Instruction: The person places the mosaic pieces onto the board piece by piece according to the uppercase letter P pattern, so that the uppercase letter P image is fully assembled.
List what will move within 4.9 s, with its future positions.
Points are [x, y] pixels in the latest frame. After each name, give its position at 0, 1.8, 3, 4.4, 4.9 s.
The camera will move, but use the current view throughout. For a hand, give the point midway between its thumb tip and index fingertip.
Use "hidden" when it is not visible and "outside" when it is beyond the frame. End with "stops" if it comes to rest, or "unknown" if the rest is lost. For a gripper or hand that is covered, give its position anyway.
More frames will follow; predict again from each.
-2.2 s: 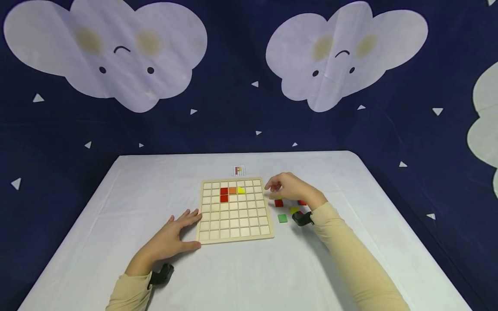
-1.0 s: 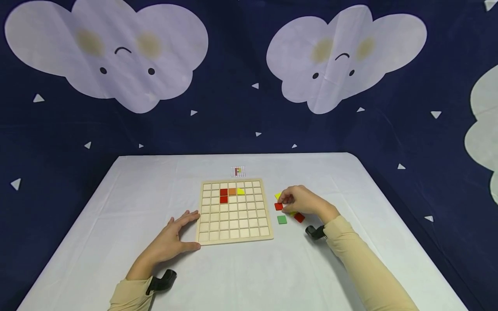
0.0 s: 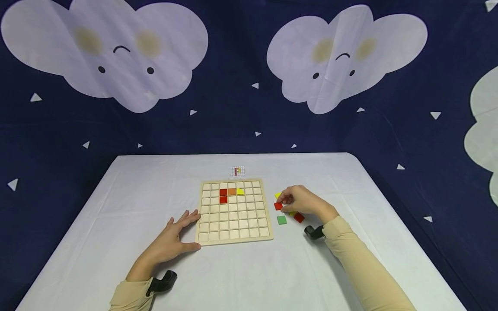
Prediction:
red square mosaic tile: [279, 206] [229, 202] [223, 208] stops
right hand: [281, 208] [230, 205] [225, 209] [257, 195] [290, 194]

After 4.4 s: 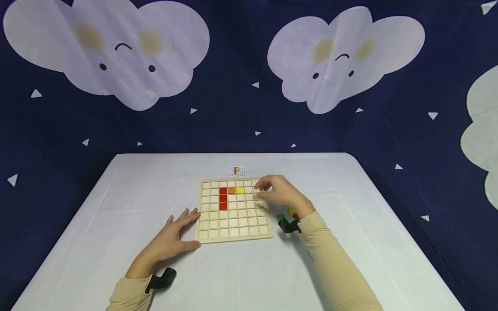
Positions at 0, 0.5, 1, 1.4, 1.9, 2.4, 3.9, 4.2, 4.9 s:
red square mosaic tile: [300, 202] [300, 202] [300, 202] [300, 203] [300, 202] [300, 202] [284, 193] [271, 196] [244, 203]
right hand: [257, 194] [289, 193] [301, 203] [302, 204] [303, 204] [303, 204] [287, 196] [274, 198] [247, 207]

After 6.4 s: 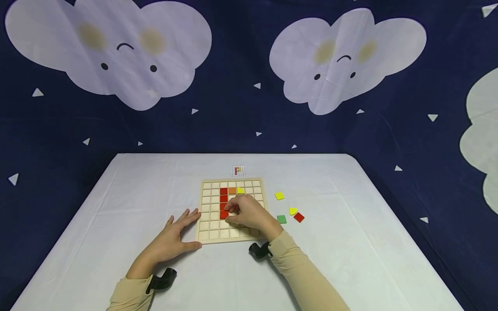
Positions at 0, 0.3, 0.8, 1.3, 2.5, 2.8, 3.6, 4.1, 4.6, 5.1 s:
red square mosaic tile: [299, 217] [299, 217] [299, 217] [299, 217] [299, 217] [299, 217] [300, 216] [300, 215] [300, 213] [293, 207]
right hand: [226, 217] [226, 217] [226, 216] [229, 214] [289, 206] [299, 211] [301, 218] [301, 218] [302, 216] [295, 210]

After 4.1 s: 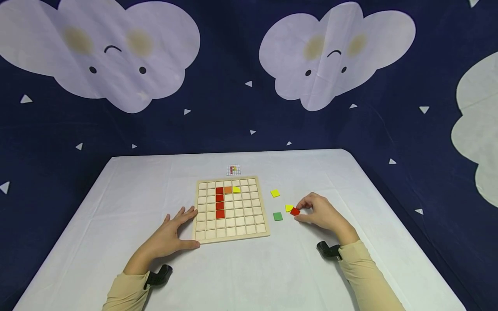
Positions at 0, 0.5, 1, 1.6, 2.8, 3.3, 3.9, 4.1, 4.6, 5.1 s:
red square mosaic tile: [295, 212] [295, 210] [288, 204] [268, 203] [221, 222] stops
right hand: [297, 215] [298, 213] [291, 207] [271, 205] [224, 223] stops

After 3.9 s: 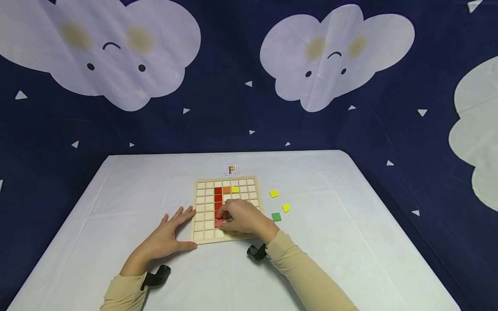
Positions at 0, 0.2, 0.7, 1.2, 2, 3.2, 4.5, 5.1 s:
green square mosaic tile: [276, 217] [276, 217] [276, 217] [276, 217] hidden [276, 217] [233, 204] [228, 204]
right hand: [220, 224] [219, 224] [220, 225] [220, 225] [262, 215] [280, 220] [236, 206] [231, 206]

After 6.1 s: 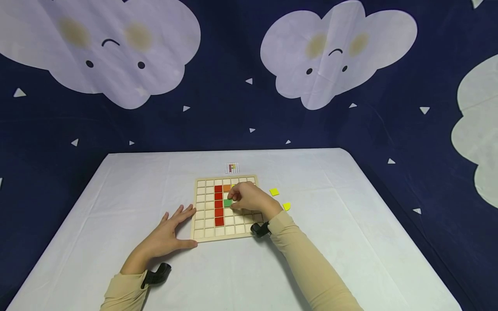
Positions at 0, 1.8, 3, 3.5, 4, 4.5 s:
yellow square mosaic tile: [286, 206] [286, 206] [287, 206] [286, 206] [278, 202] [264, 199]
right hand: [230, 205] [285, 205] [287, 208] [285, 209] [278, 205] [264, 203]

